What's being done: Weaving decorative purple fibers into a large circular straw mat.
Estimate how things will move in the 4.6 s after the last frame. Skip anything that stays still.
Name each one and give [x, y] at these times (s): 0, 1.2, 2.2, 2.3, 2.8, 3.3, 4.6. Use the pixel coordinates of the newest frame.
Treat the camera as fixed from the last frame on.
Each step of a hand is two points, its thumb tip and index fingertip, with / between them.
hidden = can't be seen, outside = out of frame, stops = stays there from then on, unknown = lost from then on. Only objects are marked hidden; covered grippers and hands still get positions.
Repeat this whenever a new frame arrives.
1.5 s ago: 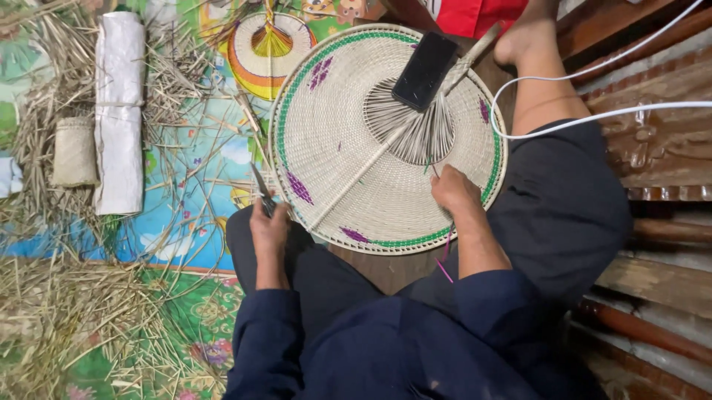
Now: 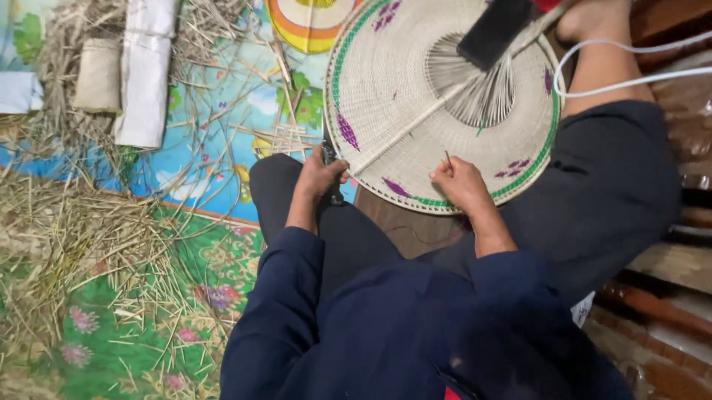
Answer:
black folding knife: [330, 167] [317, 147] [313, 142] [314, 141] [313, 137] [312, 137] [290, 128]
purple fiber strand: [414, 236] [404, 237] [436, 137] [433, 136] [428, 133] [426, 135] [421, 144]
left hand: [344, 161]/[336, 150] [332, 148]/[324, 145] [331, 146]/[321, 142] [332, 146]/[321, 142] [330, 141]/[321, 138] [323, 139]/[321, 139] [305, 129]/[302, 132]
right hand: [434, 179]/[440, 178] [403, 187]/[415, 182] [436, 151]/[434, 152] [435, 151]/[433, 152] [436, 145]/[431, 148] [434, 149]/[430, 152] [432, 156]/[427, 160]

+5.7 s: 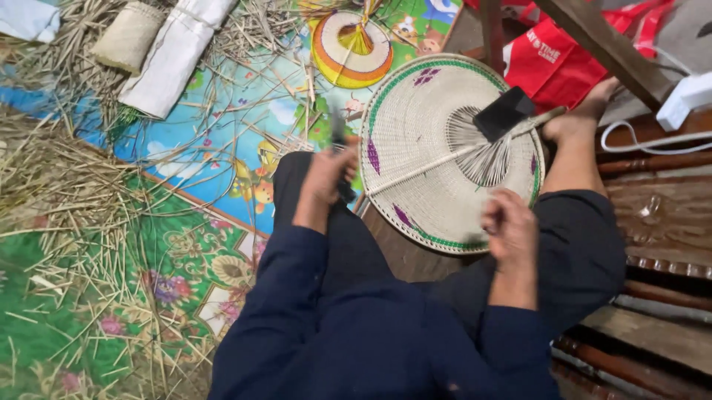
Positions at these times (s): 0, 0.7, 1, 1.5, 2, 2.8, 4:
black folding knife: [337, 136] [363, 173] [262, 121] [320, 130] [418, 204] [362, 163] [362, 161]
purple fiber strand: hidden [416, 188] [372, 172] [407, 171] [422, 217] hidden hidden
left hand: [358, 147]/[355, 148] [396, 166]/[396, 167] [305, 115]/[296, 113] [331, 140]/[326, 138] [419, 218]/[423, 207] [366, 175]/[367, 166] [368, 174]/[367, 165]
right hand: [500, 192]/[501, 192] [425, 205]/[420, 202] [440, 225]/[438, 222] [436, 231]/[433, 233] [426, 224]/[422, 219] [416, 237]/[414, 242] [417, 244]/[418, 249]

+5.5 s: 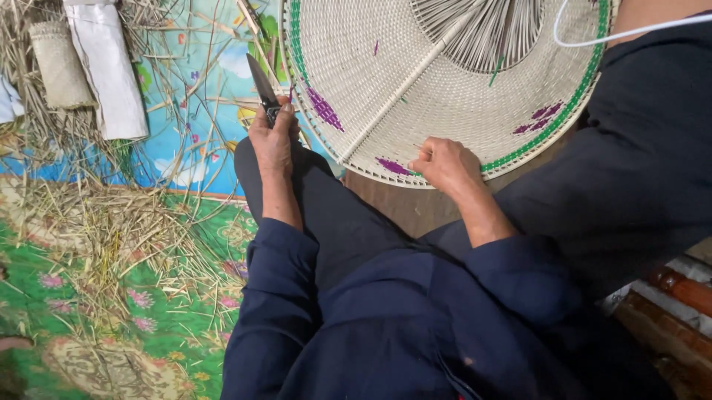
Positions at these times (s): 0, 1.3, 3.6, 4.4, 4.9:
black folding knife: [268, 98] [273, 100] [286, 96] [275, 100] [271, 101]
thin metal weaving needle: [418, 148] [415, 150] hidden hidden [426, 170]
right hand: [417, 168]/[423, 168] [415, 169]/[421, 169] [505, 372]/[466, 395] [441, 152]/[449, 159] [436, 164]/[444, 168]

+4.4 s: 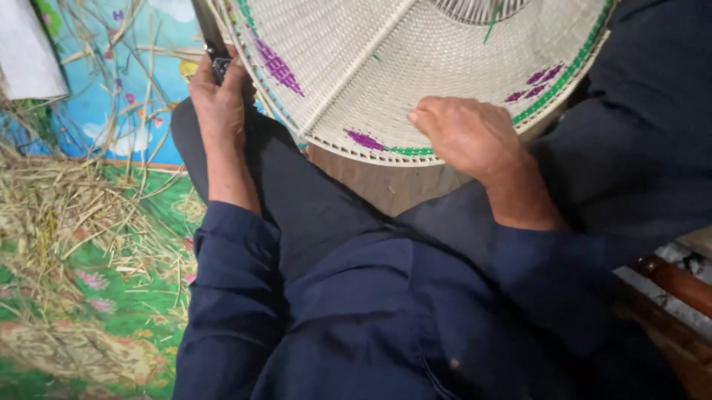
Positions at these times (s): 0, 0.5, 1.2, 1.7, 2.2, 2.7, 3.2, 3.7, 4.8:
thin metal weaving needle: hidden [403, 138] [392, 144] [391, 145] [392, 145] [392, 144] [393, 145] [393, 145] [399, 149]
right hand: [421, 117]/[430, 125] [415, 131]/[424, 135] [402, 144]/[391, 138] [408, 144]/[391, 141] [415, 145]/[395, 142] [406, 147]/[391, 141] [408, 150]/[393, 141] [410, 149]/[394, 141] [420, 155]/[404, 147]

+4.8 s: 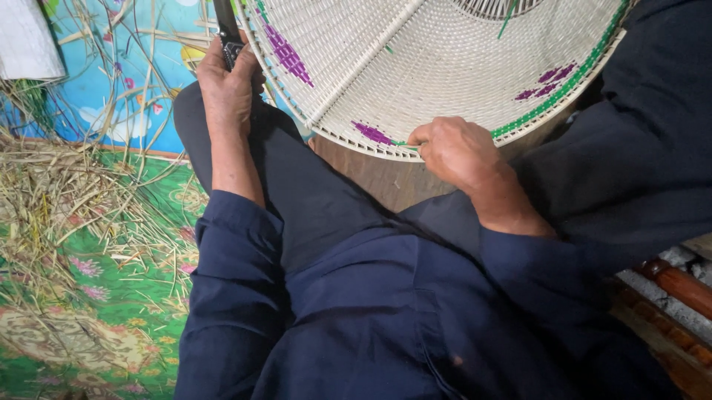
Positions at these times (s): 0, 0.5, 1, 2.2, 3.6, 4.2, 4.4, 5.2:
black folding knife: [229, 40] [231, 40] [231, 41] [336, 99] hidden [378, 174] stops
purple fiber strand: hidden hidden hidden hidden [435, 42] [382, 113] [353, 94] [305, 45]
thin metal weaving needle: [408, 144] hidden hidden hidden [475, 87] [419, 109] [424, 101] hidden
left hand: [253, 47]/[250, 41] [253, 46]/[252, 42] [252, 48]/[252, 44] [351, 114]/[349, 98] [409, 176]/[416, 156] [359, 103]/[361, 104] [219, 58]/[233, 51] [339, 98]/[329, 101]
right hand: [430, 151]/[413, 143] [422, 142]/[409, 136] [417, 140]/[407, 135] [366, 130]/[363, 104] [461, 62]/[457, 57] [398, 119]/[396, 117] [403, 116]/[404, 114] [392, 130]/[393, 128]

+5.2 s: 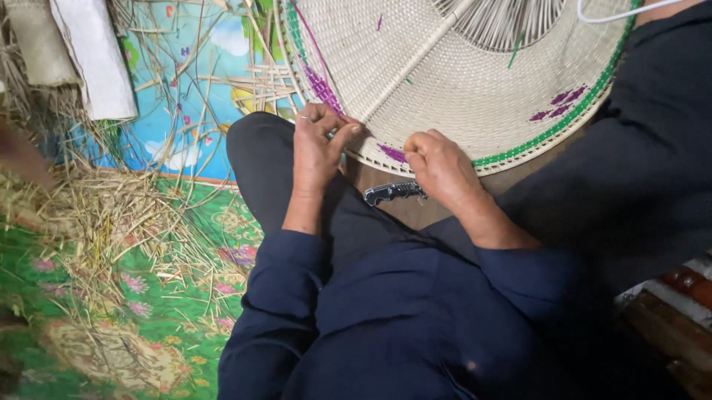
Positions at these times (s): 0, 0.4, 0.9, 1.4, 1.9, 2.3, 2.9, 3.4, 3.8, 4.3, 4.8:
purple fiber strand: [329, 83] [324, 84] [322, 85] [321, 86] [319, 86] [320, 86] [321, 87] [323, 92] [334, 102] [335, 102] [340, 97]
left hand: [359, 129]/[350, 131] [358, 131]/[347, 134] [359, 132]/[349, 136] [358, 133]/[349, 135] [355, 132]/[348, 133] [356, 133]/[347, 134] [357, 132]/[346, 137] [362, 137]/[353, 135] [368, 139]/[357, 136] [366, 135]/[353, 136] [365, 146]/[357, 129]
right hand: [408, 156]/[409, 154] [396, 157]/[391, 148] [401, 154]/[396, 148] [393, 156]/[388, 151] [389, 153]/[383, 149] [390, 153]/[383, 151] [388, 156]/[381, 151] [393, 155]/[383, 150] [396, 158]/[387, 150] [389, 159]/[394, 151] [387, 149]/[393, 156]

